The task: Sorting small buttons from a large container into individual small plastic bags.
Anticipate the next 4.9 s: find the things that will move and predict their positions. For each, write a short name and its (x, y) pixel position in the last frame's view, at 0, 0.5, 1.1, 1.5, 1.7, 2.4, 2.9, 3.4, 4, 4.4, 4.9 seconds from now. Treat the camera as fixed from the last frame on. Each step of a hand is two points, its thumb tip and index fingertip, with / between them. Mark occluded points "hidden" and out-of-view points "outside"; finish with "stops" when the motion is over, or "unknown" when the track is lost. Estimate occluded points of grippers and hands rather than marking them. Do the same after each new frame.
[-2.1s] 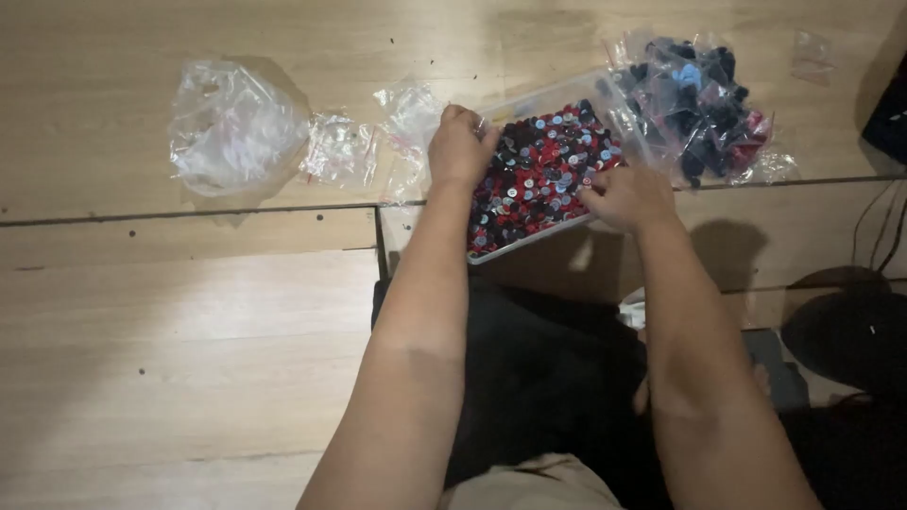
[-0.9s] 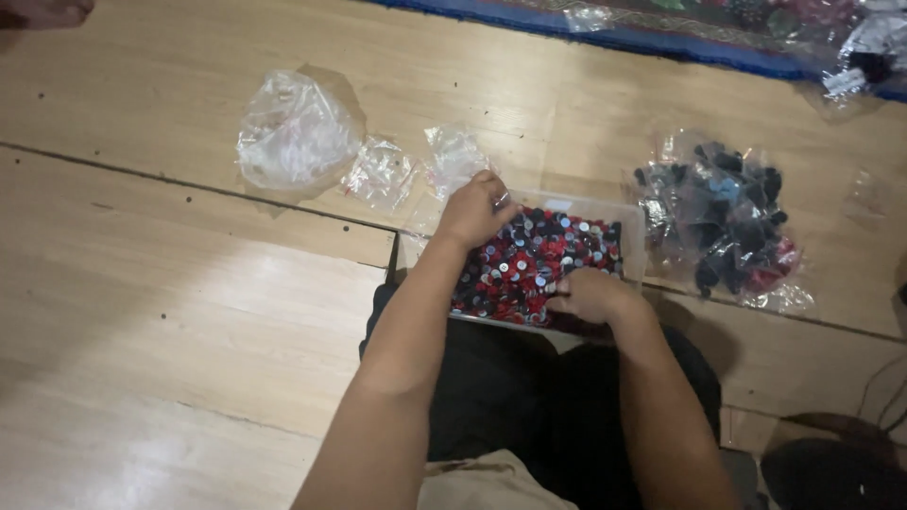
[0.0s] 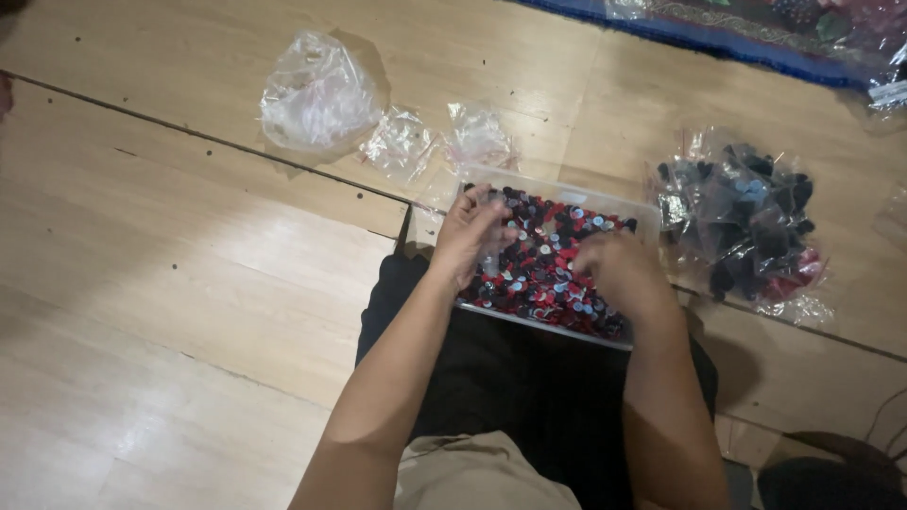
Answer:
small clear plastic bag: (492, 234) (513, 234) (517, 250) (507, 241) (506, 245) (516, 255) (504, 247) (504, 249) (506, 254) (511, 250) (502, 245)
left hand: (499, 204)/(485, 189) (534, 248)/(517, 207) (531, 265)/(525, 229) (514, 260)/(507, 227) (513, 260)/(505, 227) (514, 266)/(518, 240) (517, 261)/(507, 230) (513, 265)/(505, 235) (513, 268)/(510, 238) (515, 268)/(511, 235) (510, 259)/(501, 230)
right hand: (591, 261)/(574, 274) (541, 250)/(539, 243) (538, 253)/(534, 248) (588, 286)/(587, 272) (566, 280)/(570, 268) (558, 250)/(558, 251) (572, 231)/(568, 229) (559, 224)/(558, 225) (552, 222)/(555, 222) (541, 251)/(538, 251) (563, 244)/(563, 237)

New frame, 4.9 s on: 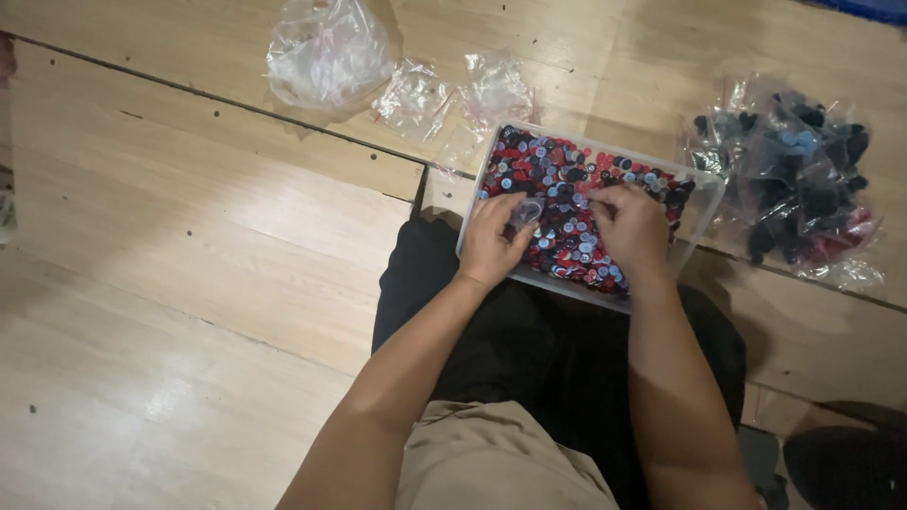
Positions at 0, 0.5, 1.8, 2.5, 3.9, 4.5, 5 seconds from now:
clear plastic tub of buttons: (588, 215) (588, 215) (588, 215) (588, 215) (605, 187) (620, 171) (620, 171)
small clear plastic bag: (526, 213) (528, 218) (546, 209) (564, 215) (545, 167) (574, 186) (609, 173)
left hand: (534, 227)/(525, 197) (535, 233)/(529, 202) (551, 226)/(547, 188) (569, 238)/(568, 196) (554, 188)/(543, 149) (576, 203)/(573, 165) (615, 196)/(614, 152)
right hand: (592, 210)/(591, 203) (591, 211)/(589, 202) (610, 197)/(609, 191) (610, 212)/(613, 198) (692, 149)/(685, 135) (644, 196)/(638, 187) (659, 168)/(660, 155)

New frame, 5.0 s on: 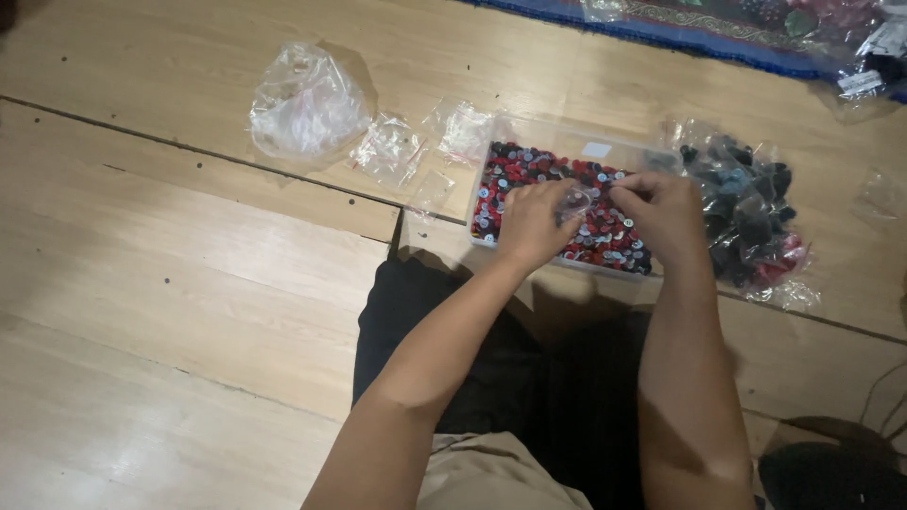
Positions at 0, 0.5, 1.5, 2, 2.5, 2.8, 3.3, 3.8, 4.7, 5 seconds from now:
small clear plastic bag: (572, 203) (529, 178) (532, 175) (540, 180) (517, 161) (534, 171) (530, 173) (530, 190) (533, 196) (535, 200)
left hand: (579, 223)/(575, 184) (536, 193)/(521, 162) (538, 190)/(523, 164) (546, 196)/(533, 166) (530, 169)/(508, 145) (542, 181)/(527, 156) (538, 187)/(525, 161) (533, 205)/(526, 176) (534, 212)/(528, 182) (536, 215)/(528, 185)
right hand: (614, 196)/(614, 186) (608, 222)/(609, 214) (555, 219)/(547, 212) (578, 185)/(579, 174) (593, 223)/(589, 216) (584, 227)/(584, 222) (579, 211)/(576, 205) (579, 210)/(572, 213) (560, 238)/(555, 230) (563, 231)/(557, 224)

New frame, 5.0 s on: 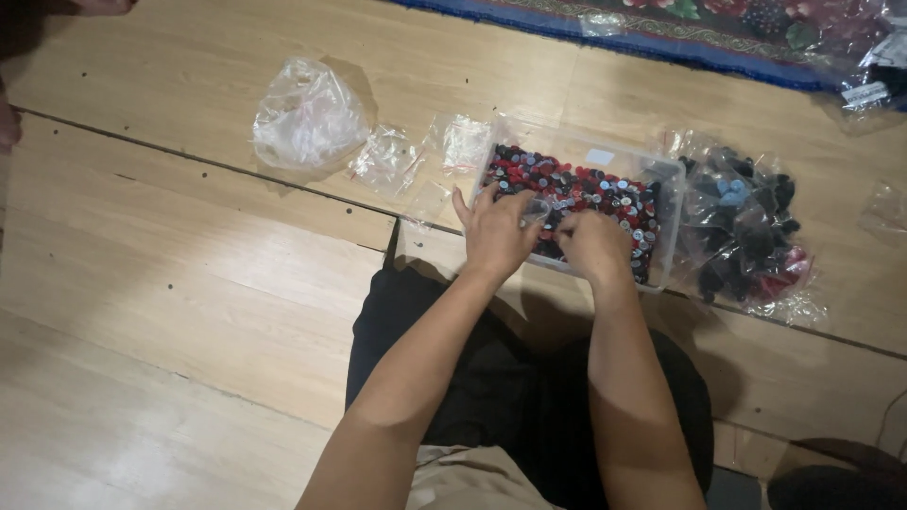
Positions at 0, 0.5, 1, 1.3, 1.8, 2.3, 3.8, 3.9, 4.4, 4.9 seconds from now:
small clear plastic bag: (536, 211) (534, 212) (558, 203) (522, 193) (555, 207) (537, 205) (512, 169) (514, 174) (517, 196) (522, 200)
left hand: (536, 226)/(529, 197) (537, 228)/(530, 198) (560, 222)/(557, 200) (529, 208)/(521, 182) (560, 224)/(557, 195) (537, 220)/(535, 192) (528, 183)/(514, 159) (530, 191)/(517, 165) (526, 211)/(515, 186) (530, 216)/(518, 190)
right hand: (563, 242)/(558, 236) (576, 220)/(571, 215) (588, 201)/(583, 192) (589, 254)/(588, 246) (592, 209)/(586, 202) (593, 208)/(589, 199) (545, 228)/(530, 213) (523, 249)/(513, 241) (609, 219)/(602, 203) (562, 237)/(554, 227)

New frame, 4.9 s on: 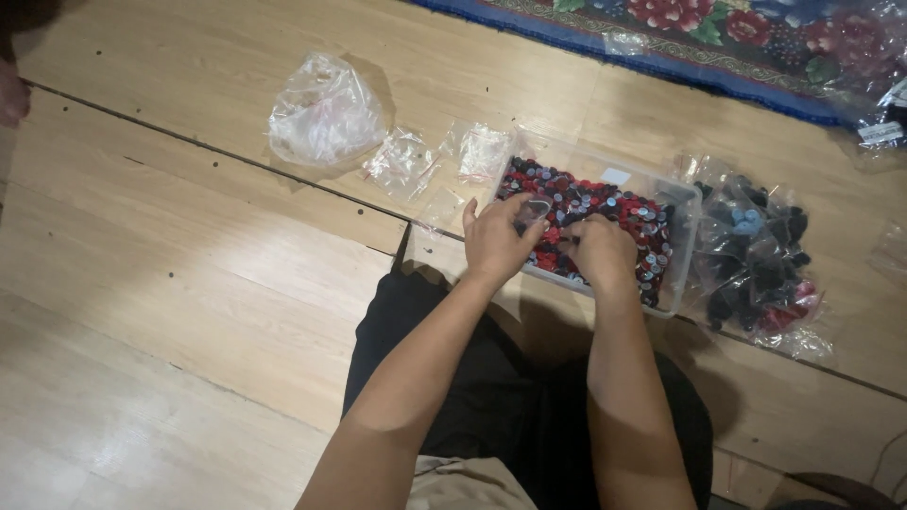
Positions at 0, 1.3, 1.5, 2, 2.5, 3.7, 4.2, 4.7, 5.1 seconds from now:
small clear plastic bag: (534, 211) (537, 214) (569, 212) (550, 210) (567, 216) (565, 205) (552, 208) (562, 212) (574, 216)
left hand: (542, 228)/(531, 200) (542, 232)/(534, 200) (570, 232)/(567, 203) (552, 224)/(546, 199) (566, 234)/(564, 201) (564, 223)/(557, 195) (549, 224)/(544, 195) (564, 230)/(558, 199) (576, 235)/(571, 203)
right hand: (571, 249)/(562, 239) (592, 223)/(592, 224) (591, 218)/(587, 214) (602, 229)/(592, 231) (610, 223)/(611, 214) (593, 199)/(589, 193) (596, 236)/(587, 227) (631, 221)/(628, 213) (607, 209)/(605, 201)

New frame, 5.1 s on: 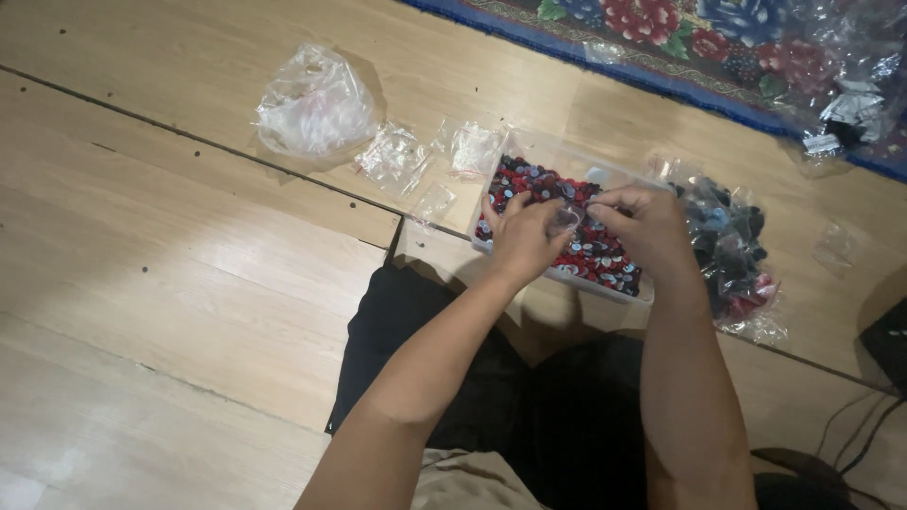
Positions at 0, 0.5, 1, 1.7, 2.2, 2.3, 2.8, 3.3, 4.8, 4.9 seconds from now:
small clear plastic bag: (564, 220) (543, 208) (544, 211) (535, 202) (543, 210) (543, 210) (557, 217) (557, 219) (531, 211) (531, 211)
left hand: (566, 237)/(561, 207) (540, 222)/(535, 200) (543, 226)/(537, 200) (538, 216)/(530, 194) (542, 224)/(534, 196) (543, 223)/(536, 196) (555, 235)/(550, 206) (556, 238)/(552, 206) (532, 226)/(527, 199) (532, 225)/(527, 198)
right hand: (597, 213)/(595, 206) (589, 224)/(584, 211) (586, 228)/(583, 223) (569, 228)/(567, 216) (592, 233)/(593, 226) (601, 233)/(602, 226) (600, 220)/(597, 208) (593, 220)/(586, 205) (583, 255)/(574, 245) (575, 258)/(567, 255)

